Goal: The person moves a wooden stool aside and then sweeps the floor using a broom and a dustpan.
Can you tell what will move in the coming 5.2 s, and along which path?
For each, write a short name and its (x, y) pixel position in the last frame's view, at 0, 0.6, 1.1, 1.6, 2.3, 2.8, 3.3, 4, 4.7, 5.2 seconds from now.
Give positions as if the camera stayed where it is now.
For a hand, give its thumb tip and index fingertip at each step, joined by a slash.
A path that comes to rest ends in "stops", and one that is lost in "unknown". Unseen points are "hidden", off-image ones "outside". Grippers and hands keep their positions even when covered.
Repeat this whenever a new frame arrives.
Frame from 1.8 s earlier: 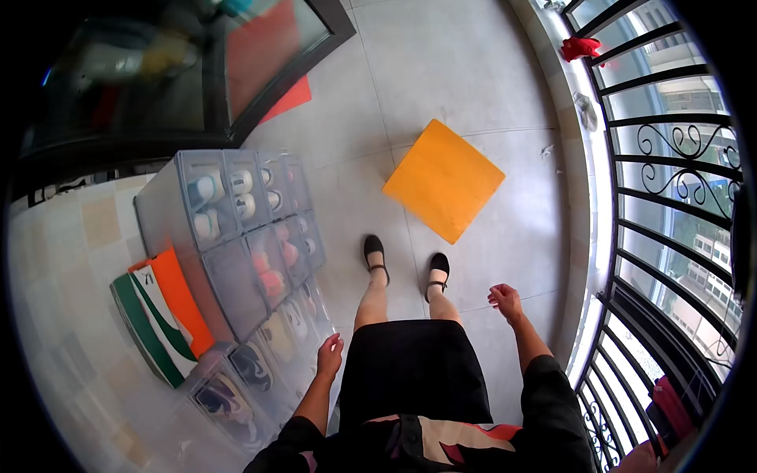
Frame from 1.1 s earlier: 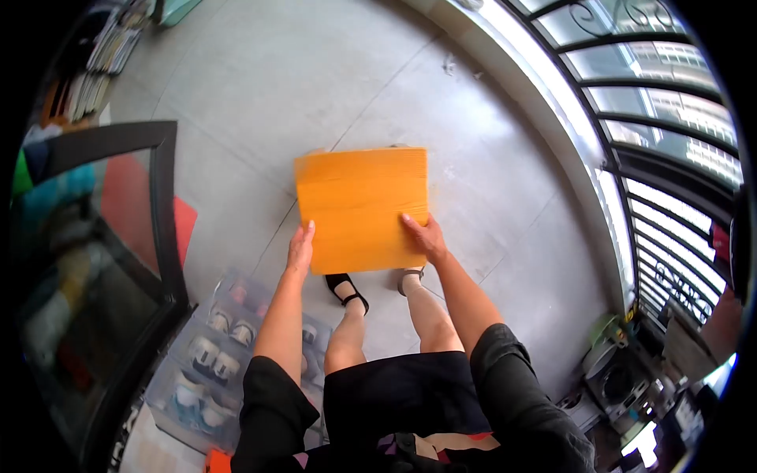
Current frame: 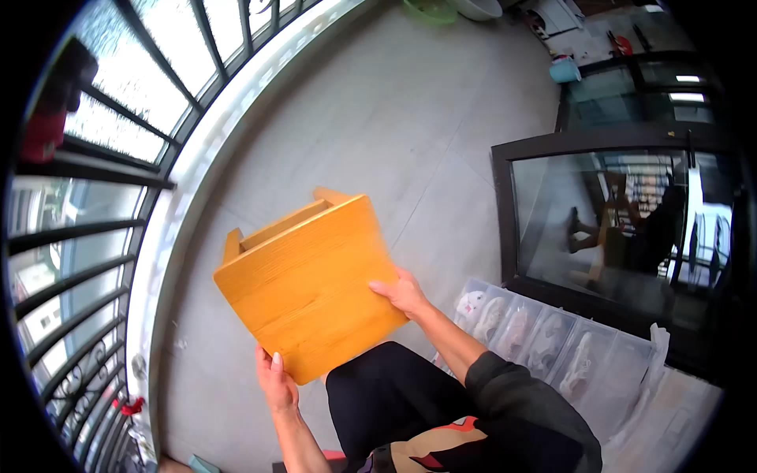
wooden stool: (312, 287) (447, 125) (517, 58) (539, 54) (563, 59) (571, 68) (569, 75) (560, 79) (561, 83) (557, 78)
left hand: (274, 355)/(268, 334) (435, 112)/(415, 110) (519, 30)/(503, 30) (545, 27)/(531, 28) (571, 39)/(564, 39) (576, 51)/(568, 51) (575, 62)/(568, 60) (566, 66)/(562, 67) stops
right hand: (369, 284)/(369, 267) (484, 157)/(476, 158) (542, 85)/(534, 90) (555, 72)/(547, 78) (571, 70)/(565, 75) (583, 76)/(577, 80) (579, 79)/(573, 82) (569, 79)/(566, 85) (568, 82)/(566, 86) (565, 76)/(562, 80)

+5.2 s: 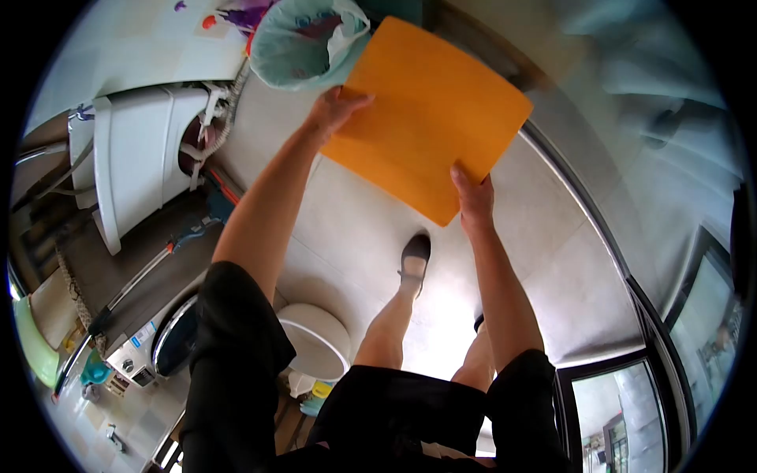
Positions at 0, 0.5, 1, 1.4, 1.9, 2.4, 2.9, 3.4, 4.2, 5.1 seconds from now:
wooden stool: (426, 118) (410, 120) (419, 104) (419, 104) (419, 104) (419, 104) (419, 104) (419, 104) hidden hidden
left hand: (374, 96)/(363, 84) (357, 92)/(346, 80) (324, 287)/(303, 263) (391, 313)/(379, 276) (351, 348)/(346, 313) (398, 421)/(400, 394) (487, 430)/(497, 411) (512, 465)/(518, 454) (573, 464)/(576, 457) (597, 459)/(599, 454)
right hand: (453, 167)/(464, 157) (435, 163)/(444, 148) (473, 357)/(476, 349) (484, 396)/(485, 388) (427, 427)/(426, 421) (449, 451)/(448, 445) (506, 460)/(505, 455) (450, 464)/(447, 461) (487, 471)/(485, 470) (539, 466)/(538, 466)

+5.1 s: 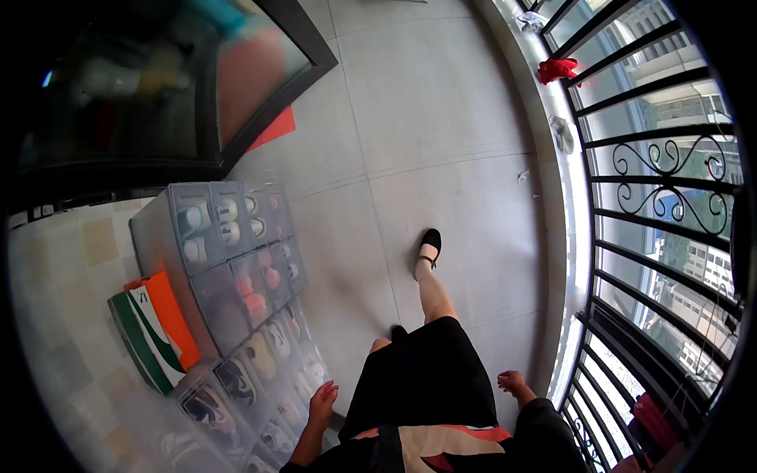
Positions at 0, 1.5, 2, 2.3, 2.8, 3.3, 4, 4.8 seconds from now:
long-handled broom: hidden outside outside outside outside outside (489, 2) (511, 47)
right hand: (498, 377)/(497, 379) outside unknown

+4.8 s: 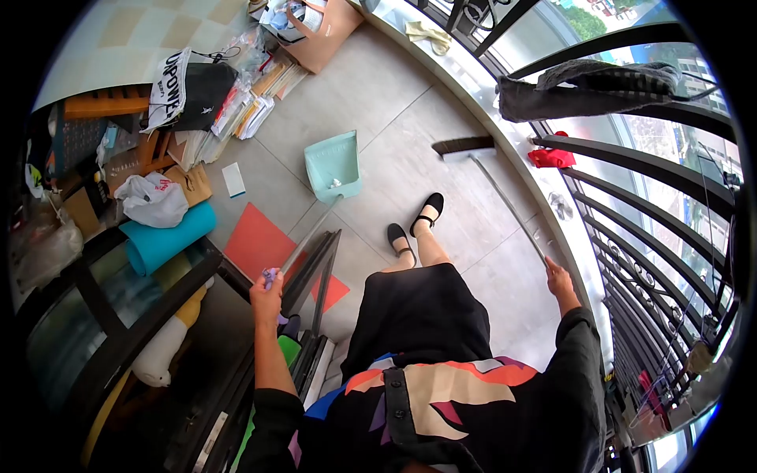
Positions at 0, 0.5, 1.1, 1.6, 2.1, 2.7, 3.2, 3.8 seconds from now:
long-handled broom: (509, 207) (437, 179) (475, 220) (332, 183) (411, 200) (505, 243) (531, 235) (538, 270)
light blue long-handled dustpan: (332, 168) (377, 222) (362, 245) (369, 260) (388, 278) (385, 266) (410, 264) (459, 255)
left hand: (279, 275)/(280, 272) (325, 330)/(322, 327) (347, 367)/(343, 363) (370, 389)/(365, 386) (378, 394)/(374, 391) (372, 389)/(366, 384) (393, 383)/(388, 380) (419, 382)/(414, 378)
right hand: (548, 269)/(547, 256) (490, 239)/(487, 226) (535, 275)/(529, 262) (394, 199)/(383, 192) (485, 218)/(473, 209) (560, 299)/(557, 288) (561, 289)/(560, 277) (543, 327)/(545, 316)

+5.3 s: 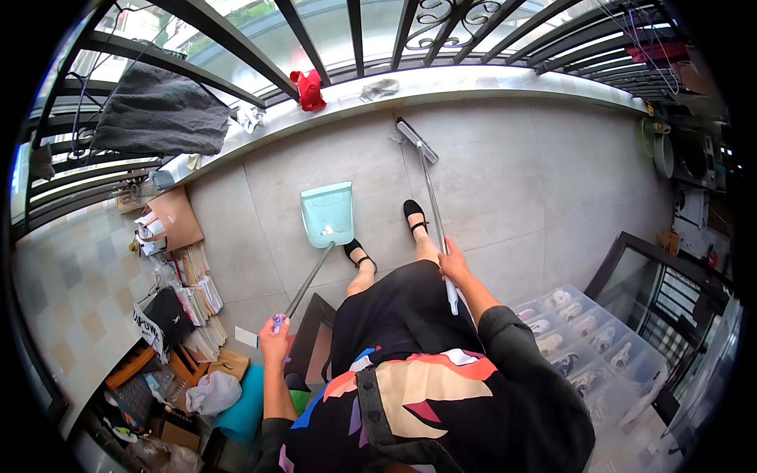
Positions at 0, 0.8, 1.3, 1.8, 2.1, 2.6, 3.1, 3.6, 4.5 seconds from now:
long-handled broom: (433, 207) (448, 189) (406, 197) (426, 231) (482, 234) (425, 252) (463, 256) (367, 256) (340, 272)
light blue long-handled dustpan: (328, 216) (329, 216) (312, 221) (305, 230) (313, 228) (326, 228) (329, 220) (310, 208) (293, 227)
left hand: (286, 320)/(285, 318) (285, 320)/(284, 319) (274, 319)/(272, 316) (268, 317)/(265, 314) (267, 315)/(262, 311) (268, 309)/(264, 305) (265, 292)/(259, 285) (247, 267)/(243, 256) (248, 287)/(244, 280)
right hand: (439, 257)/(446, 237) (442, 227)/(449, 210) (440, 256)/(436, 232) (463, 294)/(461, 275) (481, 282)/(488, 269) (425, 297)/(434, 282) (457, 285)/(465, 276) (365, 292)/(374, 277) (358, 315)/(359, 294)

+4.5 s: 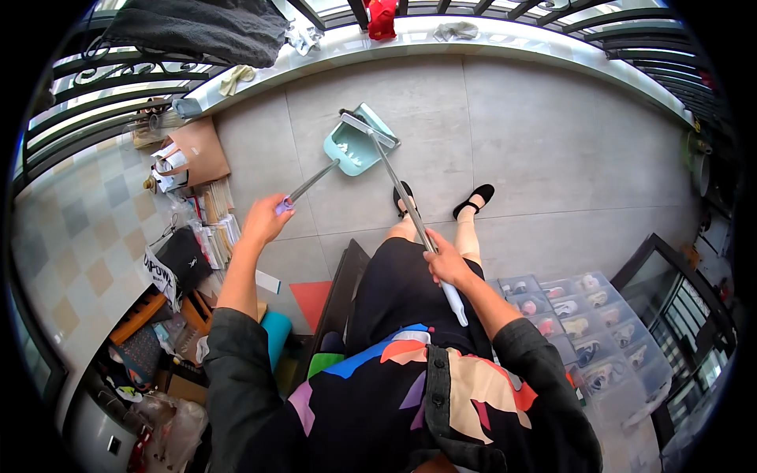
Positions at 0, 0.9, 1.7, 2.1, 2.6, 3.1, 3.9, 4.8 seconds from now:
long-handled broom: (408, 203) (427, 209) (452, 177) (464, 199) (417, 225) (548, 168) (452, 233) (615, 151)
light blue long-handled dustpan: (357, 144) (347, 174) (360, 226) (388, 275) (413, 294) (415, 286) (446, 292) (494, 192)
left hand: (292, 213)/(286, 205) (295, 264)/(291, 253) (371, 343)/(364, 342) (409, 374)/(402, 373) (428, 380)/(422, 380) (438, 377)/(432, 376) (472, 390)/(468, 391) (494, 330)/(489, 330)
right hand: (426, 256)/(426, 232) (474, 273)/(469, 247) (505, 205)/(489, 189) (543, 216)/(522, 200) (470, 217)/(453, 214) (619, 171)/(604, 162) (497, 213)/(479, 216) (671, 179)/(664, 169)

